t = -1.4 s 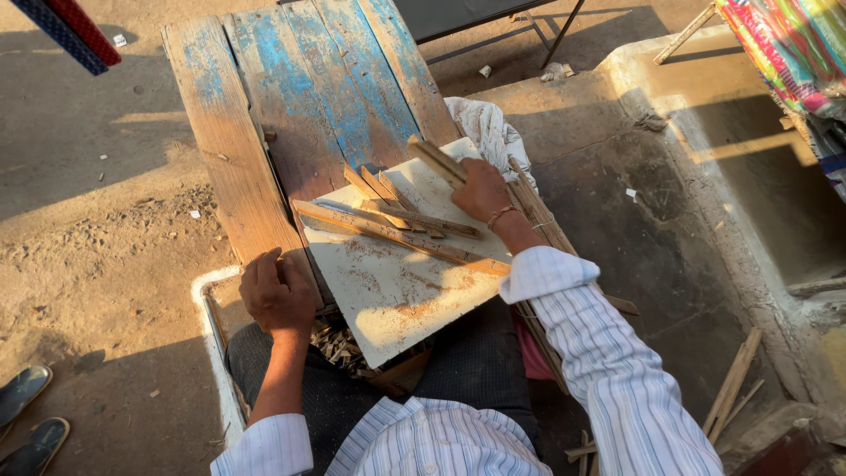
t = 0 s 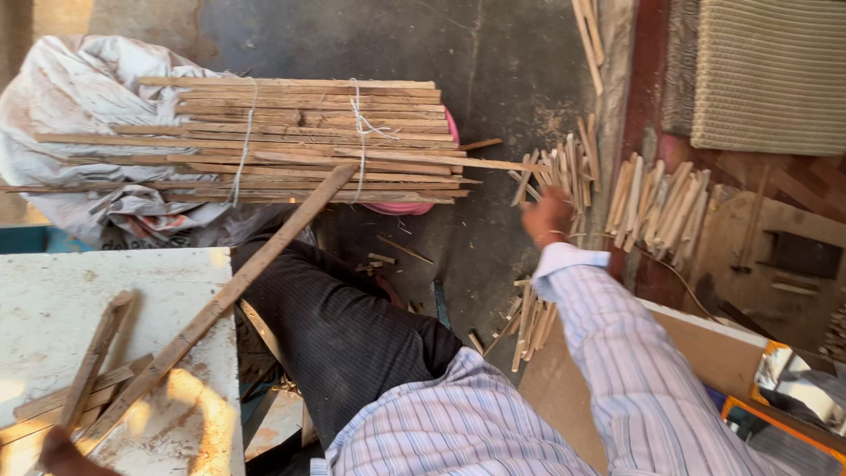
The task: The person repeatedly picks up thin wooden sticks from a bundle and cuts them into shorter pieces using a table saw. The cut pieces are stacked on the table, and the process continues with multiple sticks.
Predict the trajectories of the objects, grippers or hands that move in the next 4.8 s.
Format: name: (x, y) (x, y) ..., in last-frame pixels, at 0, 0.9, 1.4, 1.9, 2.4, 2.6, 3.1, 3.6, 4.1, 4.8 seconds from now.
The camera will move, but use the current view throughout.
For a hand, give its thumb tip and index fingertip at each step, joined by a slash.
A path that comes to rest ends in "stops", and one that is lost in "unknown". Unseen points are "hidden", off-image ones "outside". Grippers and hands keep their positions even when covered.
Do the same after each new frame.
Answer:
long thin wooden stick: hidden (321, 125) (365, 134) (512, 129) outside outside outside outside outside outside
left hand: (85, 420)/(29, 424) (276, 390)/(260, 385) (276, 383)/(265, 376) (282, 377)/(268, 372) (209, 452)/(190, 452) outside outside outside outside outside
right hand: (521, 200)/(543, 180) (434, 135)/(430, 125) (479, 154)/(473, 143) (600, 198)/(597, 187) (173, 91)/(143, 67) (107, 120)/(104, 99) (146, 342)/(140, 350) (179, 442)/(164, 417) (151, 412)/(127, 407) (115, 434)/(88, 446)

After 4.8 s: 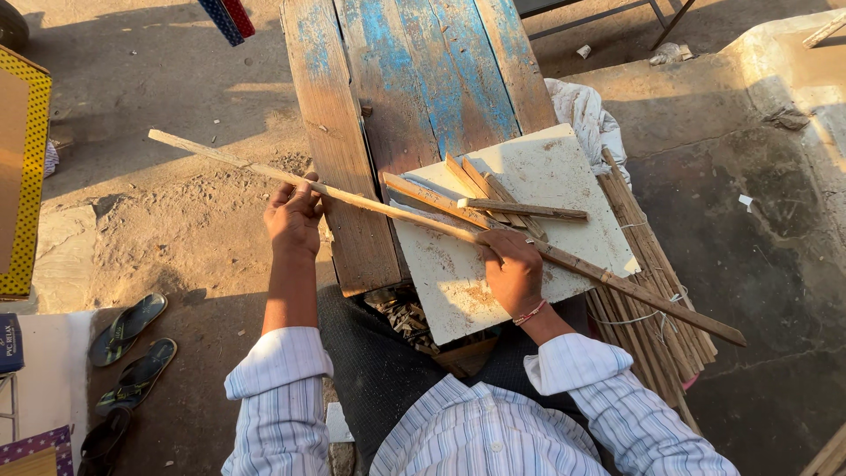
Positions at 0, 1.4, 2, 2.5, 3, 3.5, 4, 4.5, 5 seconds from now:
long thin wooden stick: (321, 189) (323, 178) (321, 176) (313, 158) (312, 136) (308, 131) (306, 129) (306, 128) (271, 131)
left hand: (305, 183)/(300, 174) (310, 165)/(300, 169) (309, 162)/(300, 167) (340, 152)/(307, 155) (335, 131)/(309, 136) (334, 129)/(308, 135) (333, 127)/(306, 132) (333, 127)/(314, 133) (320, 153)/(307, 152)
right hand: (482, 247)/(482, 236) (412, 216)/(423, 200) (409, 218)/(423, 204) (405, 207)/(415, 192) (397, 187)/(408, 175) (396, 182)/(406, 167) (396, 180)/(404, 165) (398, 179)/(406, 163) (400, 179)/(409, 159)

